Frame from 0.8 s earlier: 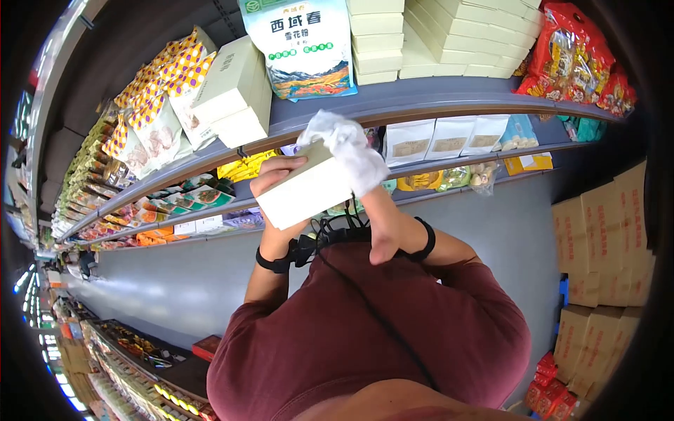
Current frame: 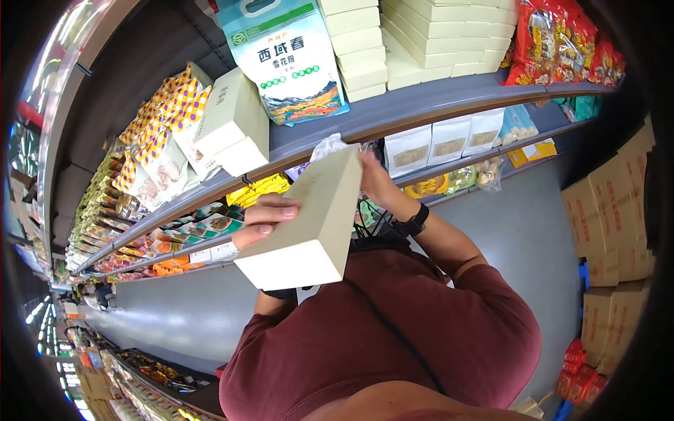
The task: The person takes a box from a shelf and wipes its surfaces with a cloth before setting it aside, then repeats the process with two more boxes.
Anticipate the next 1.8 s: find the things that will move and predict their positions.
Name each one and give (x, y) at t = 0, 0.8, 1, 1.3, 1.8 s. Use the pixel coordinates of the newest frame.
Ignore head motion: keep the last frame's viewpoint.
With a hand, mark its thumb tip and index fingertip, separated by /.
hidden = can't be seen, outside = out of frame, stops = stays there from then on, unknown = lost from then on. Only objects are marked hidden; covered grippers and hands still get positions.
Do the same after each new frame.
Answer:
long cream cardboard box: (307, 219) (302, 227) (292, 234) (282, 242) (265, 171)
white cloth: (331, 146) (347, 145) (339, 151) (327, 160) (382, 138)
left hand: (286, 249)/(269, 227) (260, 239)/(232, 221) (245, 259)/(223, 245) (229, 273)/(212, 255) (230, 196)/(202, 182)
right hand: (358, 153)/(337, 148) (379, 168)/(347, 152) (370, 165)/(336, 155) (370, 180)/(333, 163) (354, 223)/(362, 135)

